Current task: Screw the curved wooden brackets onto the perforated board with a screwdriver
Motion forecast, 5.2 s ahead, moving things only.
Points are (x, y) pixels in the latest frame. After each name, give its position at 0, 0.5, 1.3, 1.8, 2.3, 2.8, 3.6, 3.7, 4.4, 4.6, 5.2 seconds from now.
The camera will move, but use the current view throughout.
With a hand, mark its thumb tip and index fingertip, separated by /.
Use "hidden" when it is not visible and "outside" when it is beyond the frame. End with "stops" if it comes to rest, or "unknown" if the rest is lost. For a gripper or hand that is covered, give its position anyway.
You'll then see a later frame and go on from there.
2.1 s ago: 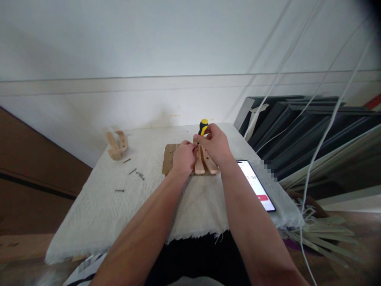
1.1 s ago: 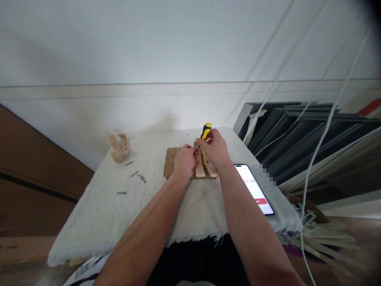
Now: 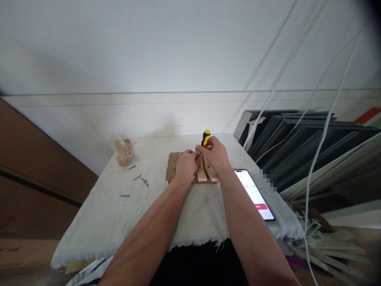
yellow and black screwdriver: (204, 141) (208, 143) (206, 141) (207, 140) (201, 145) (207, 144) (207, 142) (205, 142) (200, 141) (196, 140) (201, 141)
right hand: (197, 146)/(203, 145) (203, 147)/(203, 139) (199, 144)/(205, 143) (200, 143)/(205, 142) (196, 147)/(200, 145) (207, 143)/(208, 134) (204, 130)/(212, 137) (204, 131)/(209, 135) (199, 135)/(196, 132) (195, 136)/(192, 130) (203, 135)/(196, 130)

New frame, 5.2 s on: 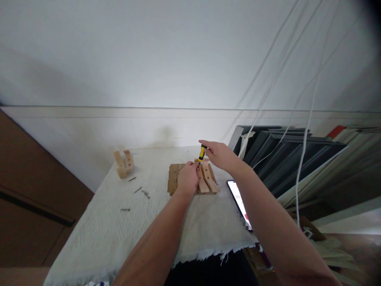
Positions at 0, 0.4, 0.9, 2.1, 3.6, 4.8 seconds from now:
right hand: (204, 148)/(198, 143) (199, 148)/(198, 139) (199, 147)/(195, 139) (200, 145)/(202, 145) (202, 148)/(199, 140) (198, 155)/(198, 155)

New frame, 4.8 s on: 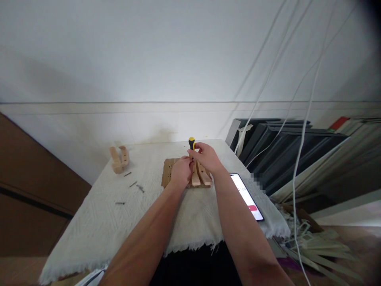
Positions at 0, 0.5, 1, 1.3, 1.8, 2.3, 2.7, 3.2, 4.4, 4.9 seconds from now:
yellow and black screwdriver: (192, 147) (196, 146) (197, 147) (189, 148) (197, 147) (194, 147) (198, 146) (197, 148) (200, 148) (201, 149)
right hand: (191, 149)/(191, 150) (193, 149)/(194, 148) (193, 149)/(196, 147) (193, 153)/(190, 146) (194, 149)/(196, 150) (193, 149)/(193, 149) (196, 148)/(195, 146) (192, 150)/(196, 148) (196, 149)/(202, 150) (201, 147)/(201, 139)

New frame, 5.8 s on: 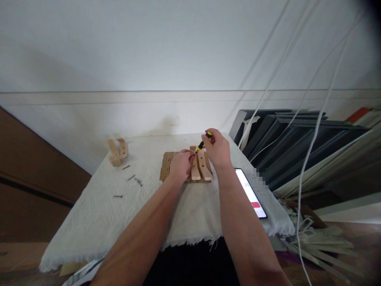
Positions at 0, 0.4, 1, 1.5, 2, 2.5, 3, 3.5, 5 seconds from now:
yellow and black screwdriver: (203, 142) (201, 142) (202, 142) (198, 142) (201, 141) (198, 141) (192, 140) (200, 140) (200, 142)
right hand: (203, 135)/(204, 132) (202, 135)/(203, 132) (200, 136)/(203, 132) (195, 139)/(199, 133) (195, 140)/(200, 140) (197, 144)/(196, 144) (191, 145)/(191, 135) (198, 142)/(199, 142) (200, 138)/(202, 132)

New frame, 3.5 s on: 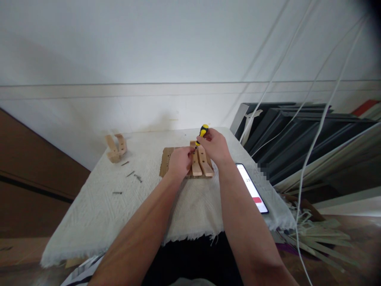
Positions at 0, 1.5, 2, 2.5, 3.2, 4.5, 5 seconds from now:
right hand: (199, 137)/(200, 137) (201, 132)/(203, 127) (197, 134)/(201, 130) (196, 135)/(201, 137) (200, 138)/(198, 121) (190, 138)/(197, 136) (192, 140)/(196, 137)

